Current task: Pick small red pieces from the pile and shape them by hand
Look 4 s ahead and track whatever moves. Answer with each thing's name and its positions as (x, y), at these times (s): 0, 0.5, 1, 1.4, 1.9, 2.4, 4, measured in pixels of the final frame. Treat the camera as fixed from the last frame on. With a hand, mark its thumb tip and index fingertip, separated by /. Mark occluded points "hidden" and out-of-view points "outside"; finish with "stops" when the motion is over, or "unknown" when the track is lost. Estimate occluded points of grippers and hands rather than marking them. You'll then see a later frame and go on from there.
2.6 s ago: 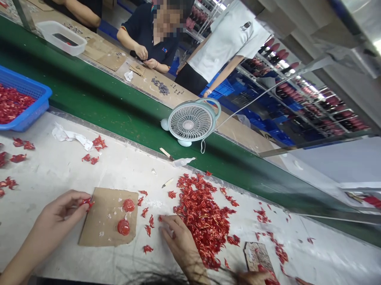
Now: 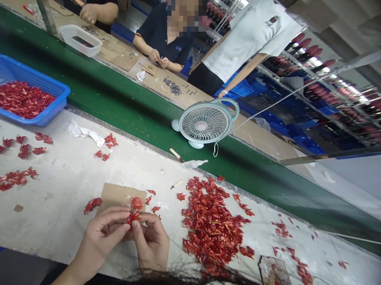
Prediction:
small red plastic piece: (132, 218) (188, 215) hidden hidden hidden hidden hidden
small red plastic piece: (135, 216) (191, 215) hidden hidden hidden hidden hidden
small red plastic piece: (96, 202) (96, 205) (96, 209) (96, 212) (106, 215) (107, 214) (127, 220)
small red plastic piece: (151, 192) (151, 192) (151, 192) (150, 194) (148, 198) (146, 202) (131, 216)
left hand: (127, 223)/(127, 215) (107, 212)/(112, 198) (94, 197)/(100, 195) (90, 207)/(95, 197) (105, 217)/(101, 220) (109, 217)/(106, 209) (123, 227)/(121, 214)
right hand: (132, 221)/(131, 220) (187, 217)/(198, 216) (177, 203)/(175, 211) (151, 182)/(153, 196) (147, 186)/(151, 193) (141, 202)/(143, 209) (133, 214)/(129, 219)

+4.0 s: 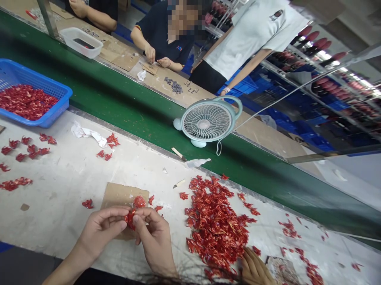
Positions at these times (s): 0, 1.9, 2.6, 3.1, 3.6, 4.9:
small red plastic piece: (88, 204) (97, 206) (104, 214) (103, 215) (109, 217) (125, 217)
small red plastic piece: (151, 199) (151, 199) (150, 203) (144, 204) (148, 206) (129, 213)
left hand: (126, 226)/(124, 213) (95, 207)/(92, 204) (109, 214)/(109, 206) (111, 215)/(109, 214) (117, 217)/(118, 214) (122, 223)/(122, 213)
right hand: (135, 213)/(132, 218) (159, 205)/(155, 203) (150, 197)/(148, 205) (144, 199)/(144, 207) (150, 201)/(150, 212) (127, 216)/(126, 218)

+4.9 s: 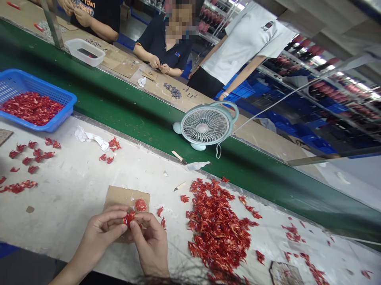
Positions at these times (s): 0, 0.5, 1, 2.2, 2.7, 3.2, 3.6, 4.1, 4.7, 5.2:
small red plastic piece: (128, 219) (153, 215) hidden hidden hidden hidden hidden hidden hidden hidden
small red plastic piece: (132, 215) (156, 212) hidden hidden hidden hidden hidden hidden hidden hidden
small red plastic piece: hidden hidden (106, 170) (113, 213) (117, 215) (120, 211) (134, 219) (133, 219) (135, 219) (143, 217)
small red plastic piece: (160, 211) (160, 211) (160, 211) hidden (148, 211) (146, 209) (141, 216) (137, 217) (139, 217) (148, 214)
left hand: (125, 225)/(124, 215) (133, 203)/(135, 197) (108, 170)/(111, 172) (114, 217)/(114, 210) (112, 218)/(116, 208) (117, 215)/(118, 210) (132, 224)/(132, 216) (131, 221)/(131, 215) (133, 222)/(133, 219) (130, 211)/(133, 210)
right hand: (129, 218)/(129, 220) (156, 215)/(159, 214) (214, 220)/(211, 218) (157, 211)/(154, 213) (148, 206)/(146, 216) (147, 204)/(145, 215) (141, 212)/(142, 223) (137, 216)/(134, 221) (137, 218)/(138, 219) (148, 216)/(152, 214)

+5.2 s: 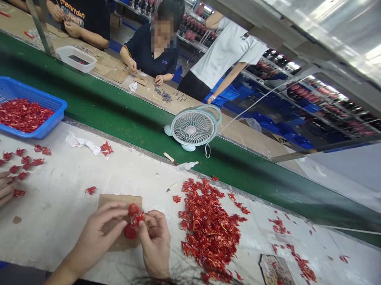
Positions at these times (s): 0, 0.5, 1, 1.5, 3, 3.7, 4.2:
small red plastic piece: (91, 190) (86, 190) (100, 200) (103, 210) (106, 212) (122, 219) (123, 221)
small red plastic piece: hidden (157, 223) (157, 223) hidden (139, 211) (131, 220) (128, 219)
left hand: (122, 215)/(126, 213) (88, 191)/(90, 189) (94, 205)/(98, 204) (104, 212)/(103, 209) (108, 214)/(108, 208) (121, 223)/(122, 216) unknown
right hand: (140, 218)/(145, 216) (220, 216)/(235, 228) (163, 228)/(156, 228) (159, 225)/(155, 223) (139, 206)/(141, 217) (133, 214)/(132, 225) (128, 214)/(126, 223)

